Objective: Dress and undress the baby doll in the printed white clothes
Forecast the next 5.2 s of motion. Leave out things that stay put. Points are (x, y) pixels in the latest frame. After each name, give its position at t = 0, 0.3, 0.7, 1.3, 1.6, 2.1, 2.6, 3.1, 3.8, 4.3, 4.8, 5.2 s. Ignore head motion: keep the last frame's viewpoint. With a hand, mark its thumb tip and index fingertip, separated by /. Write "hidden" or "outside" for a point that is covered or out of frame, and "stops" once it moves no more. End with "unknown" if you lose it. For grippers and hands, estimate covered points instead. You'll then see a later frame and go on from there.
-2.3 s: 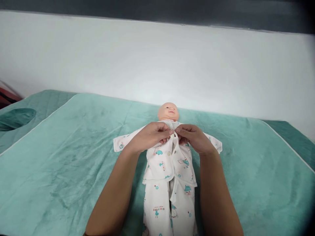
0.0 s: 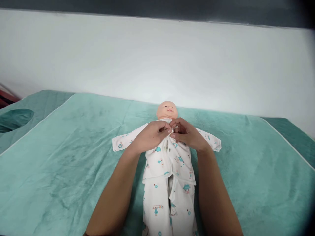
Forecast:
left hand: (171, 131)/(170, 137) (170, 129)/(168, 137) (168, 133)/(166, 139) (163, 136)/(164, 141) (162, 141)/(162, 140) (164, 157)/(164, 157) (166, 161)/(166, 159) (168, 159)/(165, 157) (170, 156)/(165, 156) (166, 158)/(167, 157) (167, 159)/(171, 159) (165, 157)/(169, 158)
right hand: (171, 135)/(170, 127) (171, 135)/(169, 124) (169, 140)/(167, 127) (165, 141)/(165, 133) (168, 139)/(170, 137) (174, 158)/(182, 164) (173, 153)/(179, 163) (170, 156)/(176, 166) (168, 164)/(171, 158) (163, 162)/(172, 159) (167, 164)/(173, 155) (169, 160)/(172, 154)

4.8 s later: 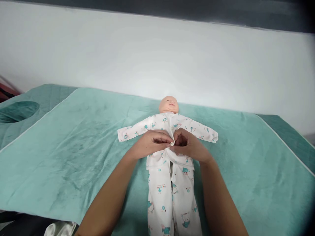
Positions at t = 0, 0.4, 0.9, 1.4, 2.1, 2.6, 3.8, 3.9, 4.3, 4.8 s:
left hand: (171, 144)/(174, 145) (169, 143)/(172, 144) (167, 141)/(169, 147) (163, 152)/(171, 150) (154, 164)/(150, 165) (142, 157)/(139, 163) (156, 155)/(152, 161) (155, 158)/(152, 163) (126, 139)/(122, 130) (117, 139)/(118, 132)
right hand: (170, 148)/(175, 141) (172, 145)/(175, 140) (182, 131)/(183, 132) (176, 133)/(182, 140) (194, 172)/(193, 173) (195, 160)/(192, 162) (190, 141)/(186, 132) (191, 147)/(187, 138) (216, 136)/(217, 139) (211, 136)/(214, 138)

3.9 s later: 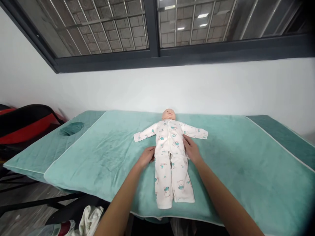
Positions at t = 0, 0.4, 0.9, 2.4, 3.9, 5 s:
left hand: (159, 148)/(157, 153) (139, 140)/(137, 134) (134, 140)/(134, 135) (133, 142)/(135, 140) (131, 143)/(130, 138) unknown
right hand: (183, 140)/(182, 135) (206, 134)/(209, 136) (203, 134)/(206, 136) (189, 201)/(185, 196) (179, 151)/(177, 152) (199, 145)/(195, 144)

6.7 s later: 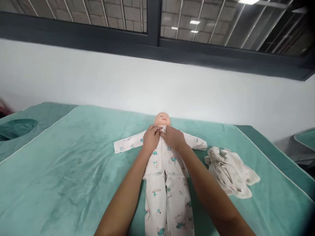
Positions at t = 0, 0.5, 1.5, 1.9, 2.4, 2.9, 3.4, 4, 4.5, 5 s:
left hand: (158, 130)/(163, 128) (158, 130)/(165, 126) (161, 138)/(168, 139) (162, 138)/(169, 138) (163, 148)/(166, 148) (166, 153)/(166, 151) (166, 149)/(168, 150) (167, 145)/(167, 148) (167, 145)/(167, 146) (167, 145)/(169, 145)
right hand: (162, 132)/(166, 134) (167, 126)/(167, 132) (169, 142)/(172, 147) (169, 139)/(168, 143) (165, 152)/(173, 155) (170, 158)/(176, 163) (170, 154)/(178, 156) (171, 146)/(169, 150) (170, 147)/(172, 153) (170, 148)/(172, 152)

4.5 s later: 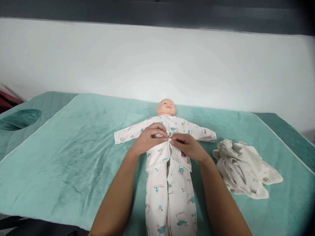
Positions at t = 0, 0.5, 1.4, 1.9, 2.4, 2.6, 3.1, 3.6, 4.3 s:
baby doll: (166, 110) (166, 110) (166, 110) (166, 110) (166, 110) (166, 110) (166, 110) (163, 112) (175, 114)
printed white baby shirt: (168, 140) (168, 140) (168, 140) (168, 140) (196, 139) (195, 140) (144, 145) (141, 143) (149, 143)
left hand: (168, 139)/(168, 139) (168, 138)/(170, 138) (168, 137)/(168, 138) (169, 144)/(171, 134) (127, 127)/(128, 124) (123, 127)/(127, 120) (143, 123)/(144, 123) (137, 124)/(138, 127) (134, 130)/(139, 128)
right hand: (171, 141)/(174, 147) (171, 142)/(174, 146) (171, 138)/(170, 141) (176, 133)/(176, 137) (222, 138)/(219, 141) (221, 142)/(220, 137) (151, 126)/(148, 123) (139, 130)/(140, 126) (156, 120)/(153, 119)

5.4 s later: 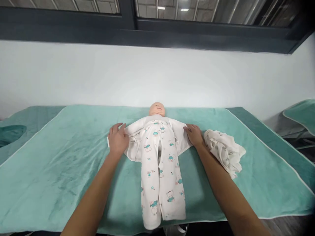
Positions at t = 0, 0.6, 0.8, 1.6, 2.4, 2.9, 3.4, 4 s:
baby doll: (157, 116) (157, 115) (151, 114) (142, 113) (149, 117) stops
printed white baby shirt: (135, 144) (179, 133) (178, 133) (174, 133) (184, 132) stops
printed white baby pants: (161, 169) (161, 169) (161, 169) (161, 169) (161, 169) (154, 162) (156, 168) (157, 173)
left hand: (126, 133)/(127, 125) (168, 128)/(167, 120) (165, 128)/(165, 120) (163, 118)/(161, 114) (139, 139)/(136, 131) (143, 131)/(138, 125) (141, 134)/(138, 134) (139, 154)/(139, 151)
right hand: (185, 128)/(184, 126) (192, 122)/(188, 125) (192, 122)/(189, 126) (198, 121)/(193, 125) (167, 146)/(166, 131) (162, 135)/(162, 123) (163, 131)/(168, 137) (167, 143)/(170, 146)

